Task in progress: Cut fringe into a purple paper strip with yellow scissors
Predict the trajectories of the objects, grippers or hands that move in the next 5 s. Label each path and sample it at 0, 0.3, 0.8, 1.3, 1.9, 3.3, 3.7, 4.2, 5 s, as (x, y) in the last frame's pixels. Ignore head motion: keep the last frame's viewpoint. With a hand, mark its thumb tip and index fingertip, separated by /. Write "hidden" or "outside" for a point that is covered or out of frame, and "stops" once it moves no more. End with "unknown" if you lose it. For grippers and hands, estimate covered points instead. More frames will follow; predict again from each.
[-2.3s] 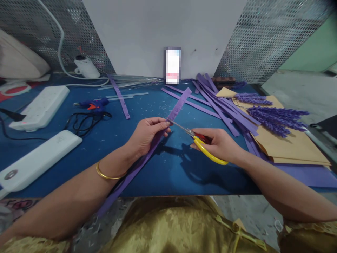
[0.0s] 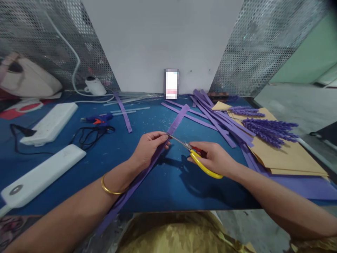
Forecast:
right hand: (188, 159)/(192, 157) (187, 159)/(193, 159) (188, 159)/(193, 159) (190, 158)/(188, 158) (189, 159)/(187, 147) (190, 159)/(188, 150) (189, 159)/(187, 151) (189, 158)/(189, 153) (189, 158)/(189, 154)

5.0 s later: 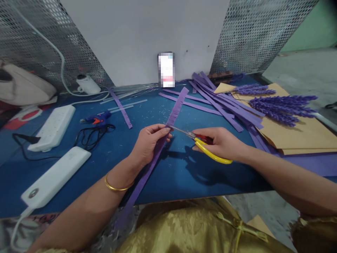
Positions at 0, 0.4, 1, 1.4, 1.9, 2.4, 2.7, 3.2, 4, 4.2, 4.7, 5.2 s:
right hand: (192, 148)/(192, 143) (192, 150)/(191, 140) (192, 149)/(192, 142) (192, 149)/(192, 143) (193, 149)/(193, 144) (190, 149)/(196, 148) (190, 149)/(195, 148) (191, 148)/(196, 147) (192, 148)/(190, 140) (192, 147)/(191, 143) (193, 149)/(191, 147) (193, 149)/(188, 136)

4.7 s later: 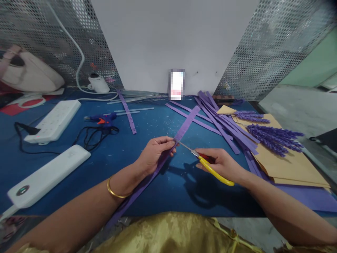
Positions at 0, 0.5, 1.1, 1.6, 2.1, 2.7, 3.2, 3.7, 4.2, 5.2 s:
right hand: (195, 166)/(192, 163) (194, 165)/(190, 151) (193, 166)/(193, 159) (193, 166)/(190, 155) (194, 166)/(191, 155) (194, 166)/(195, 166) (193, 166)/(192, 164) (192, 166)/(190, 153) (194, 166)/(190, 154) (194, 165)/(191, 156)

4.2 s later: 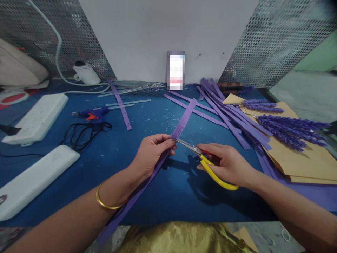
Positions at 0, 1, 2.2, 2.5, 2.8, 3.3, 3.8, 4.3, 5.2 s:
right hand: (198, 166)/(193, 151) (199, 165)/(194, 154) (198, 166)/(196, 163) (197, 166)/(194, 155) (198, 164)/(194, 150) (198, 165)/(196, 156) (198, 165)/(195, 155) (197, 165)/(199, 162) (198, 167)/(197, 163)

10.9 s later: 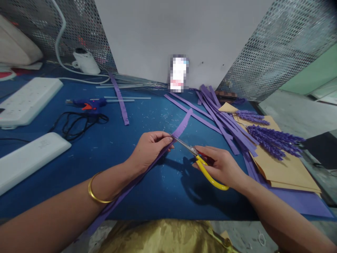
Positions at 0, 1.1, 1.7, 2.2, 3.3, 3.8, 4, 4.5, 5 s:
left hand: (176, 138)/(175, 143) (178, 140)/(174, 142) (178, 138)/(175, 140) (176, 139)/(174, 141) (176, 139)/(176, 143) (176, 140)/(175, 142) (177, 140)/(175, 142) (145, 111)/(154, 121) (178, 139)/(175, 141)
right hand: (193, 164)/(190, 152) (192, 166)/(189, 160) (192, 164)/(190, 150) (194, 164)/(191, 151) (192, 165)/(190, 155) (193, 166)/(191, 159) (193, 167)/(191, 160) (194, 164)/(189, 158) (192, 164)/(189, 153)

